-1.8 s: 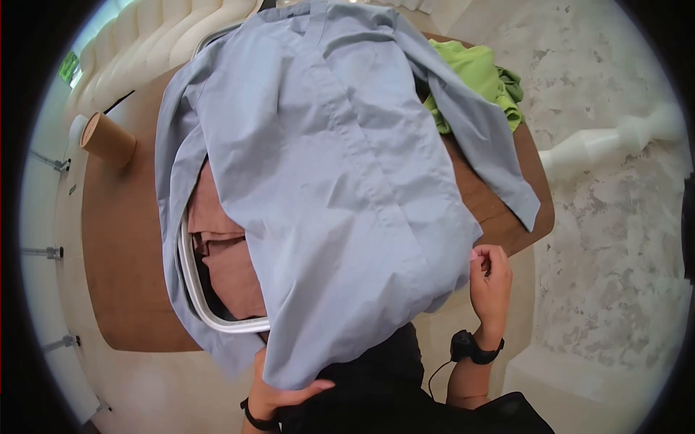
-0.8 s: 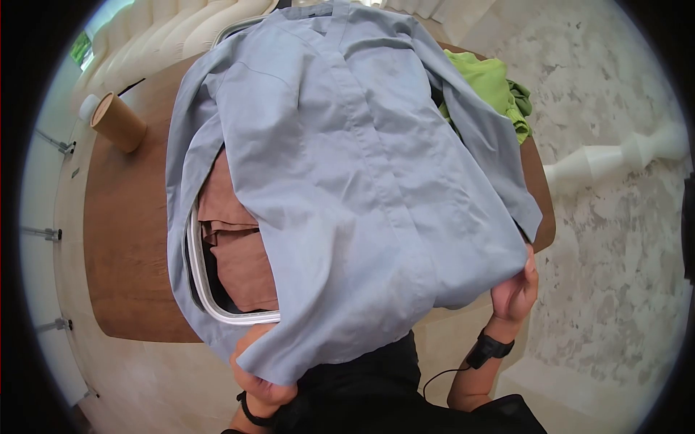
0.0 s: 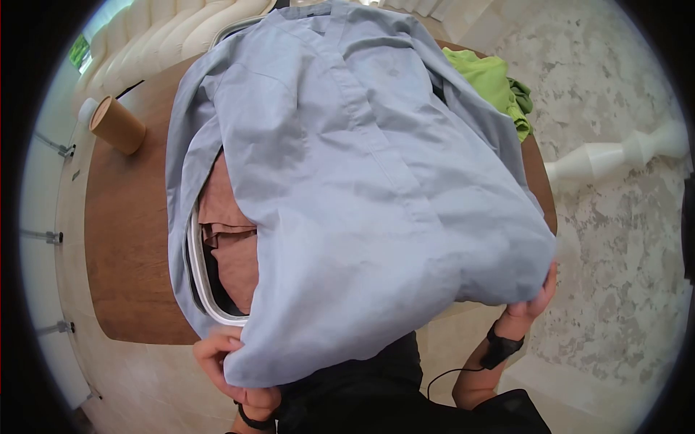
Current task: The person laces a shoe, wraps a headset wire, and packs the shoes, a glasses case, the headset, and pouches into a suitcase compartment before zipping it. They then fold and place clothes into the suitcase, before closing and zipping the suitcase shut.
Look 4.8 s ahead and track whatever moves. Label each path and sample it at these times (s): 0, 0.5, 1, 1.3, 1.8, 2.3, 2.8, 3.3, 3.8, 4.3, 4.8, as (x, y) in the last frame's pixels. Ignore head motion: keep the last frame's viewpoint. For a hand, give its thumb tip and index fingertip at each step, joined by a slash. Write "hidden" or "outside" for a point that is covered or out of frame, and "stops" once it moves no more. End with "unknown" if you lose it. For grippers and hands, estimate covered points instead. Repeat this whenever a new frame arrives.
light blue shirt: (364, 184) (349, 184) (355, 178) (358, 189) (344, 158) (352, 134) (325, 120) (335, 155) (340, 153) (370, 144) (378, 123)
left hand: (255, 362)/(229, 340) (287, 357)/(255, 325) (256, 348)/(232, 335) (249, 369)/(216, 373) (316, 395)/(320, 387) (361, 313)/(346, 263) (350, 302)/(338, 266) (237, 328)/(215, 313) (214, 338)/(205, 343) unknown
right hand: (548, 262)/(539, 238) (476, 250)/(491, 231) (528, 239)/(538, 208) (554, 252)/(546, 220) (528, 252)/(529, 241) (487, 227)/(489, 218) (474, 218)/(481, 222) (479, 217)/(484, 224) stops

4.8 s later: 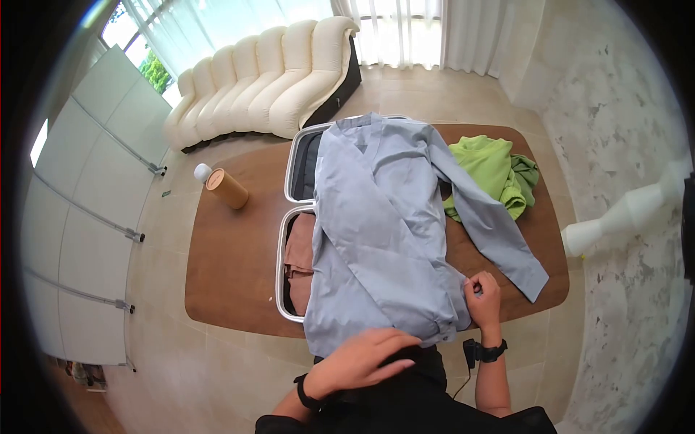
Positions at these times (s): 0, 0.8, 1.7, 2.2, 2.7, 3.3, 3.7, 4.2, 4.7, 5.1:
left hand: (409, 368)/(419, 342) (320, 216)/(311, 204) (314, 209)/(301, 210) (305, 213)/(294, 215) (423, 328)/(430, 312) (435, 292)/(425, 261) (447, 303)/(442, 270) (453, 311)/(452, 280) (458, 358)/(478, 327) (460, 378)/(475, 360)
right hand: (467, 281)/(474, 287) (447, 321)/(456, 312) (463, 319)/(468, 316) (470, 308)/(474, 300) (471, 296)/(480, 290) (482, 304)/(490, 307) (487, 297)/(495, 303) stops

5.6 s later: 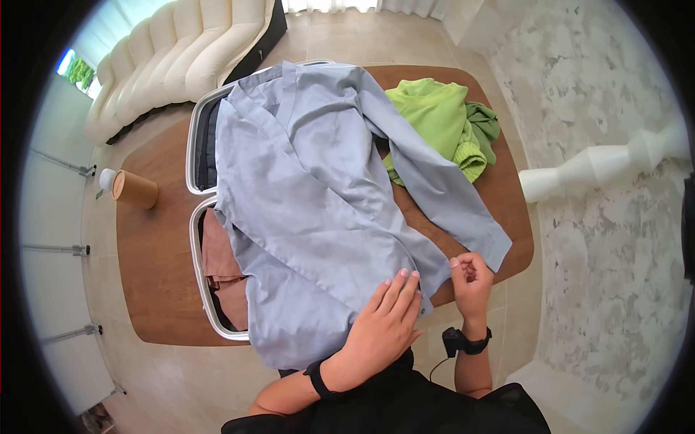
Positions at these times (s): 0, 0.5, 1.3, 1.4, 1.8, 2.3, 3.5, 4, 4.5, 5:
left hand: (415, 327)/(418, 294) (405, 331)/(407, 316) (398, 329)/(404, 316) (400, 330)/(404, 316) (400, 329)/(404, 316) (399, 329)/(404, 315) (398, 330)/(404, 316) (397, 348)/(404, 337) (422, 361)/(435, 325) (333, 341)/(340, 316)
right hand: (450, 260)/(452, 264) (407, 263)/(410, 265) (420, 260)/(422, 260) (407, 270)/(409, 269) (418, 264)/(414, 262) (415, 260)/(414, 261) (468, 325)/(470, 322) (493, 236)/(506, 228) (539, 305)/(552, 287) (355, 394)/(343, 387)

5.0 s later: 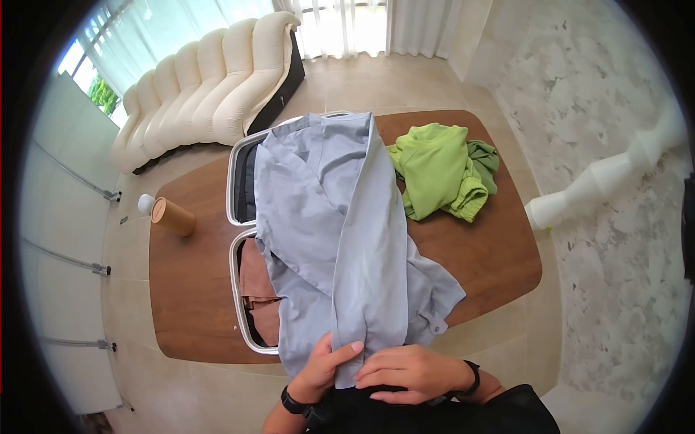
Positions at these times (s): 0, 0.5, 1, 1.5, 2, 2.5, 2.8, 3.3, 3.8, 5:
light blue shirt: (337, 239) (331, 242) (328, 252) (318, 258) (334, 234) (333, 232) (335, 234) (338, 228) (368, 283) (363, 307)
left hand: (357, 348)/(364, 330) (325, 368)/(326, 334) (305, 370)/(295, 360) (255, 308)/(254, 298) (268, 163)/(256, 169) (269, 158)/(260, 167) (263, 158)/(264, 171) (257, 153)/(255, 146) (276, 331)/(271, 319) (308, 374)/(311, 359)
right hand: (376, 392)/(366, 383) (409, 331)/(409, 328) (401, 334)/(401, 330) (412, 277)/(405, 262) (372, 125)/(379, 121) (355, 134)/(359, 125) (366, 127)/(377, 112) (375, 122)/(378, 116) (470, 235)/(475, 219) (432, 299)/(441, 280)

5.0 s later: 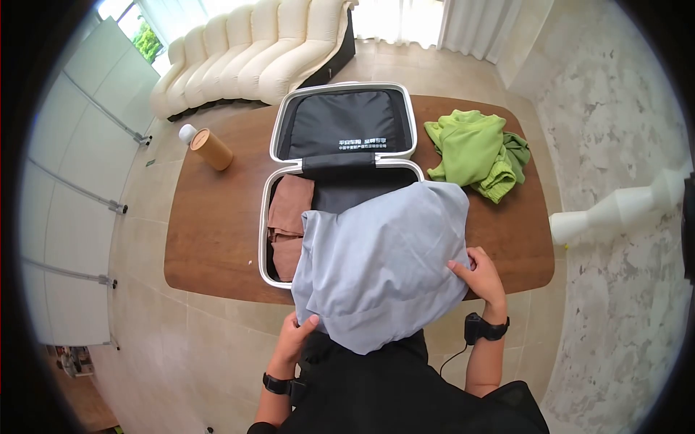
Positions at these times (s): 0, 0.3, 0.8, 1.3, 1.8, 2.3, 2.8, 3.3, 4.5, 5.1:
light blue shirt: (382, 263) (386, 266) (380, 269) (327, 117) (340, 139) (340, 139) (340, 139) (340, 139) (337, 140) (330, 136)
left hand: (315, 316)/(320, 305) (327, 319)/(328, 301) (288, 280)/(293, 255) (235, 125)/(245, 125) (255, 226)/(257, 230) (255, 239)/(253, 240) (259, 244)/(252, 245) (258, 244)/(254, 245) (261, 140)/(273, 133) (267, 121)/(266, 104)
right hand: (450, 266)/(461, 252) (453, 265)/(453, 250) (480, 231)/(473, 204) (402, 88)/(405, 81) (446, 174)/(446, 177) (424, 171)/(421, 173) (426, 181)/(430, 187) (427, 177)/(434, 187) (438, 177)/(440, 189) (431, 179)/(433, 188)

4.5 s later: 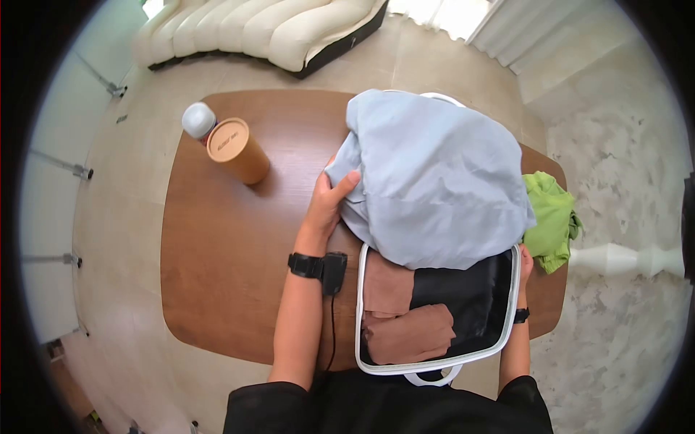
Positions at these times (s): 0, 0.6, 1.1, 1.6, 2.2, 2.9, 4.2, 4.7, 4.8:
light blue shirt: (432, 179) (438, 182) (486, 190) (469, 185) (459, 175) (467, 180) (502, 226) (522, 222) (522, 233)
left hand: (357, 175)/(356, 152) (387, 156)/(374, 114) (520, 160)/(527, 133) (483, 147)/(469, 117) (461, 135)/(445, 143) (493, 153)/(471, 148) (519, 243)/(493, 178) (525, 254)/(507, 184) (519, 258)/(498, 185)
right hand: (518, 247)/(515, 258) (515, 251)/(513, 259) (514, 252)/(511, 259) (514, 251)/(512, 261) (521, 184)/(523, 172) (522, 202)/(526, 199) (553, 224)/(557, 197) (547, 253)/(576, 200) (542, 258)/(574, 210)

